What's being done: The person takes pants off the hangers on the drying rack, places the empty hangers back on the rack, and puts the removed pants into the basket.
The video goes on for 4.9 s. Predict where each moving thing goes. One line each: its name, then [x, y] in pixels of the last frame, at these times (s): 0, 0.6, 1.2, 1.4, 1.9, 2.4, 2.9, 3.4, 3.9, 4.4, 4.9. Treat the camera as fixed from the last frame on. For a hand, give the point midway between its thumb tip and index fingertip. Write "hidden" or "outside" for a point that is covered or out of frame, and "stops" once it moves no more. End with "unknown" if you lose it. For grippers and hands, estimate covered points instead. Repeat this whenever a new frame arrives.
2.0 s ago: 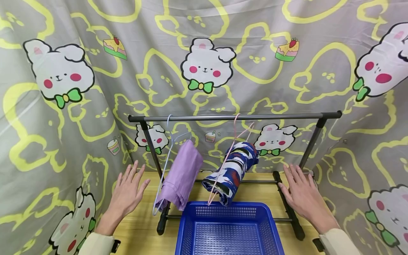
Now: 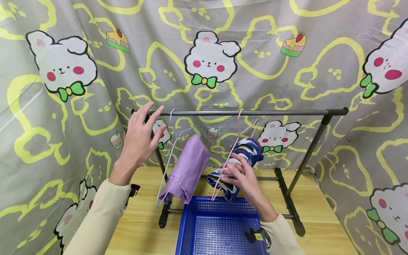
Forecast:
blue and white patterned pants: [241, 157] [232, 156] [226, 161] [225, 161] [228, 162] [232, 167] [239, 168] [242, 170] [248, 170] [258, 173] [266, 188]
pink hanger: [238, 136] [237, 136] [239, 137] [238, 137] [241, 136] [242, 136] [245, 137] [247, 137] [255, 135] [267, 137] [269, 150]
right hand: [230, 159] [224, 161] [231, 161] [234, 163] [244, 163] [255, 164] [261, 162] [269, 161] [281, 157] [296, 160] [301, 174]

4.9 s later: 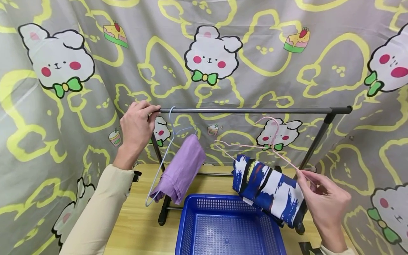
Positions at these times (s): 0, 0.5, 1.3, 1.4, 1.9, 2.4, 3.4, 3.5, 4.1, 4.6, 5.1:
blue and white patterned pants: [269, 191] [273, 200] [266, 207] [266, 207] [261, 208] [255, 209] [251, 212] [250, 212] [245, 212] [245, 213] [246, 215]
pink hanger: [271, 149] [276, 161] [267, 168] [267, 168] [262, 169] [256, 172] [251, 175] [251, 175] [247, 177] [244, 177] [242, 181]
left hand: [159, 107] [159, 107] [163, 121] [167, 127] [186, 163] [193, 182] [189, 187] [192, 189] [207, 193] [217, 196] [225, 198]
right hand: [303, 174] [308, 187] [299, 194] [299, 194] [294, 195] [289, 197] [284, 201] [284, 201] [280, 201] [277, 200] [276, 201]

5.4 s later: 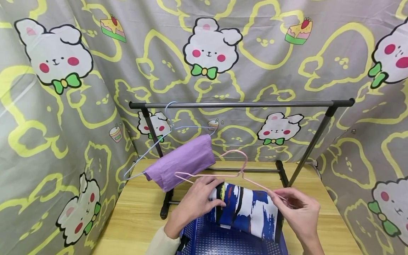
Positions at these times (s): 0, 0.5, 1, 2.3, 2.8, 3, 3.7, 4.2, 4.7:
blue and white patterned pants: [245, 210] [245, 213] [245, 214] [243, 204] [245, 207] [247, 209] [248, 212] [240, 208] [236, 214]
pink hanger: [242, 176] [242, 178] [240, 177] [229, 180] [235, 179] [239, 176] [262, 177] [281, 172] [295, 145]
left hand: [226, 193] [227, 200] [225, 198] [232, 196] [240, 201] [243, 203] [234, 202] [223, 199] [220, 205]
right hand: [276, 196] [276, 196] [271, 194] [263, 197] [267, 199] [271, 198] [291, 202] [313, 203] [326, 176]

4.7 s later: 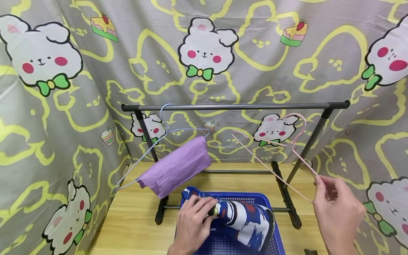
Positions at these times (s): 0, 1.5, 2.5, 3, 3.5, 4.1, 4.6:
blue and white patterned pants: [235, 218] [236, 225] [237, 226] [235, 226] [234, 225] [233, 227] [229, 221]
pink hanger: [293, 147] [291, 133] stops
left hand: [217, 210] [222, 216] [221, 216] [219, 214] [219, 213] [220, 216] [217, 216]
right hand: [324, 179] [315, 162] [317, 170] [270, 194] [252, 211] [248, 224] [246, 220]

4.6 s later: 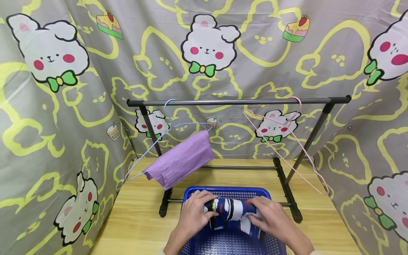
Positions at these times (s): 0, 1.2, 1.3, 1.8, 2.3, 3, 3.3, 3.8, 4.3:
blue and white patterned pants: [231, 214] [225, 209] [225, 209] [226, 216] [223, 228] stops
left hand: [219, 208] [215, 215] [215, 216] [216, 225] [214, 240] [207, 219] [195, 200] [161, 175] [137, 165]
right hand: [247, 213] [239, 213] [239, 214] [238, 226] [244, 248] [243, 244] [239, 240] [231, 233] [203, 196]

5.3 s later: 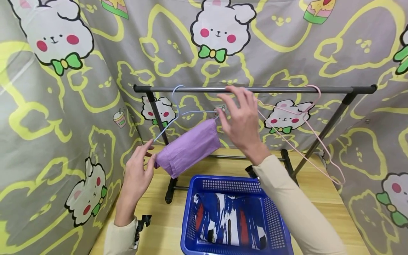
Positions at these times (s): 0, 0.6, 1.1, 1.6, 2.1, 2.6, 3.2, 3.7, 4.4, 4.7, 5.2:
purple pants: [189, 147] [192, 146] [191, 147] [192, 144] [194, 145] [193, 155] [207, 180] [215, 183] [221, 186] [222, 189] [222, 196]
light blue hanger: [178, 116] [180, 117] [181, 116] [181, 114] [179, 114] [181, 127] [202, 146] [212, 151] [218, 156] [222, 158] [229, 164]
left hand: [152, 148] [159, 150] [161, 150] [162, 146] [157, 151] [151, 163] [161, 172] [170, 176] [174, 176] [178, 176] [182, 178]
right hand: [217, 101] [247, 88] [252, 87] [252, 86] [252, 86] [254, 86] [257, 90] [263, 105] [273, 169] [250, 179] [245, 185]

